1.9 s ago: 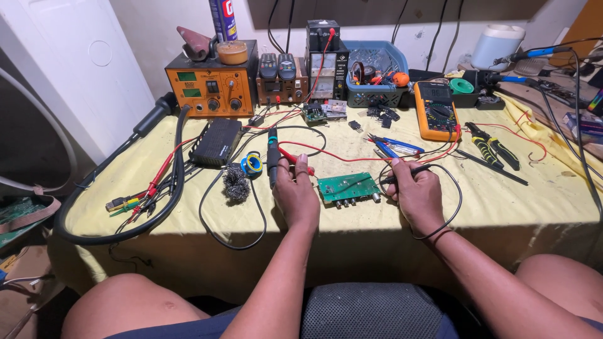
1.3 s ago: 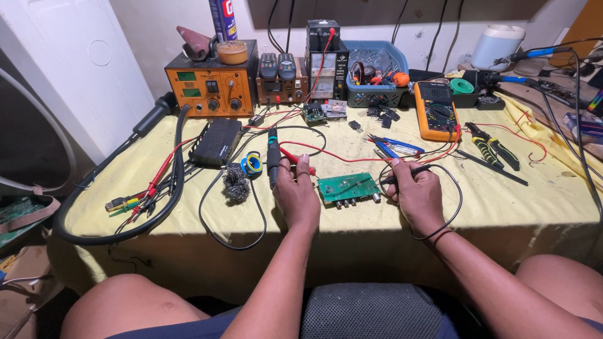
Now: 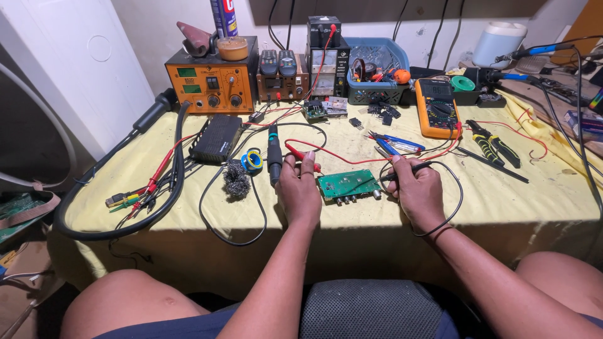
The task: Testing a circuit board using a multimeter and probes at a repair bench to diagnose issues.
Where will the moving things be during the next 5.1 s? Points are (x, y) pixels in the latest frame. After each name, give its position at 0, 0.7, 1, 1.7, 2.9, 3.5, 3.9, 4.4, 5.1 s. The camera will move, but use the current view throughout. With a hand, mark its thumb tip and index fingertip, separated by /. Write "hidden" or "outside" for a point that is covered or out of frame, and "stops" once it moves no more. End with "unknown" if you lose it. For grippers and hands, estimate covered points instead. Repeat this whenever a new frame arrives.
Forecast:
red multimeter probe: (303, 157) (305, 157) (306, 158) (308, 157) (309, 158) (312, 158) (313, 157) (302, 157) (293, 165)

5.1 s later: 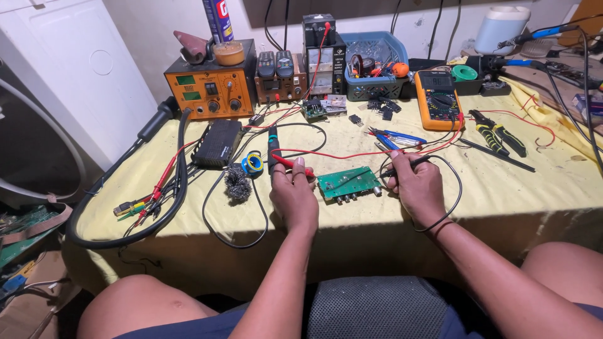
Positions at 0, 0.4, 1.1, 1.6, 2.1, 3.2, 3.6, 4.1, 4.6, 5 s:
red multimeter probe: (293, 166) (294, 166) (300, 164) (300, 162) (302, 162) (308, 161) (309, 161) (306, 161) (312, 182) (312, 182)
left hand: (298, 160)/(301, 162) (300, 160)/(302, 163) (306, 159)/(308, 162) (307, 159)/(309, 163) (306, 158)/(309, 162) (312, 160)/(314, 162) (313, 161)/(316, 162) (316, 159)/(317, 162) (319, 179)/(318, 178) (321, 179)/(320, 180)

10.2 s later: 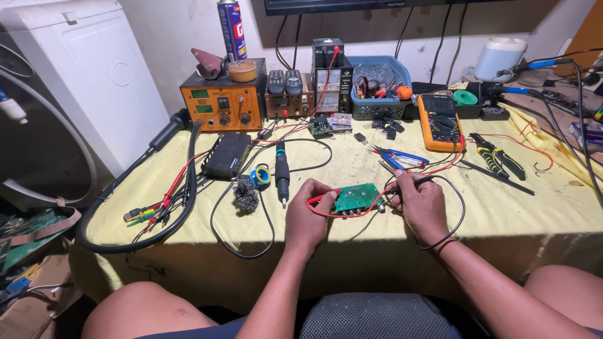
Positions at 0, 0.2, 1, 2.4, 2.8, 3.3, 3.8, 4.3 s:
red multimeter probe: (324, 196) (325, 195) (326, 195) (332, 193) (333, 193) (333, 194) (371, 180) (422, 160)
black multimeter probe: (409, 185) (409, 186) (409, 184) (410, 184) (410, 184) (411, 184) (423, 164) (449, 170)
left hand: (333, 194)/(332, 193) (333, 193)/(332, 192) (334, 194)/(332, 193) (340, 192)/(339, 189) (341, 193)/(340, 189) (341, 193)/(340, 189) (369, 185)/(371, 153) (422, 209)/(400, 147)
right hand: (399, 173)/(392, 188) (399, 173)/(392, 188) (398, 172)/(391, 186) (398, 172)/(391, 186) (399, 172)/(392, 187) (399, 172)/(392, 186) (399, 153)/(394, 151) (423, 174)/(430, 157)

